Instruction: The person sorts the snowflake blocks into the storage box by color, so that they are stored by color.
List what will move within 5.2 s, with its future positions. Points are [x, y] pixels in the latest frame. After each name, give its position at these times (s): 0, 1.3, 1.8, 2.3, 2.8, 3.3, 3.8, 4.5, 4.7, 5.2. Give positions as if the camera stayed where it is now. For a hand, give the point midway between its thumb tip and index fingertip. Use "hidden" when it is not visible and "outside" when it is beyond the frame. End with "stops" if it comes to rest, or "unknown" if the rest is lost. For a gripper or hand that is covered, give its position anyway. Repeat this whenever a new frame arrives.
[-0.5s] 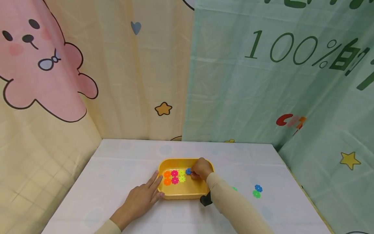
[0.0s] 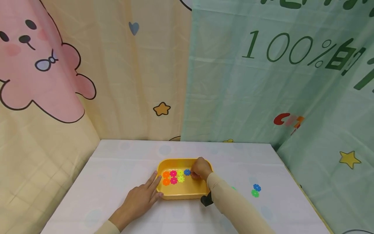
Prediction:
right hand: [191, 173] [232, 159] [255, 167] [262, 174] [261, 183] [261, 188] [259, 187] stops

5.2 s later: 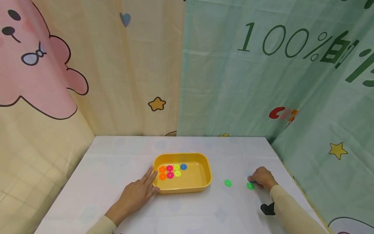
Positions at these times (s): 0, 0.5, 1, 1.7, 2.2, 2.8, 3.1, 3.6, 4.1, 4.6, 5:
blue snowflake block: [250, 178] [247, 172] [236, 161] [218, 156] [197, 159] [187, 169] [186, 173] stops
right hand: [252, 180] [248, 172] [238, 161] [219, 155] [197, 159] [188, 168] [187, 172] [187, 172] [194, 163] [217, 160] [237, 168]

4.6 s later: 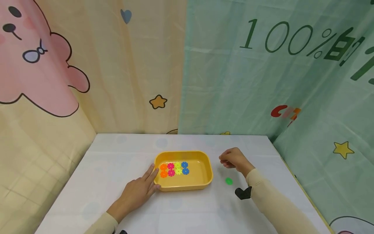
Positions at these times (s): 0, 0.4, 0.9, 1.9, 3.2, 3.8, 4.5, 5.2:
green snowflake block: [251, 184] [251, 184] [251, 184] hidden [249, 184] [241, 169] [224, 154] [205, 152]
right hand: [219, 159] [239, 167] [254, 180] [252, 184] [250, 185] [241, 169] [226, 154] [206, 152]

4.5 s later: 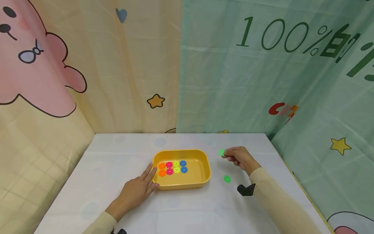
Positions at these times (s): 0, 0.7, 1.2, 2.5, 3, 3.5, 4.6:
green snowflake block: [222, 153] [203, 151] [197, 155] [190, 163] stops
right hand: [223, 153] [204, 151] [198, 156] [193, 160] [203, 152] [228, 157] [226, 177]

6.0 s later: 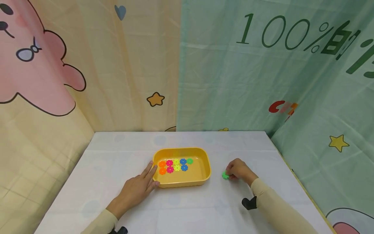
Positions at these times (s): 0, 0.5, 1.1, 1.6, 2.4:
green snowflake block: [225, 175] [222, 158] [209, 152] [200, 156] [195, 164]
right hand: [227, 174] [223, 157] [210, 152] [202, 155] [199, 162]

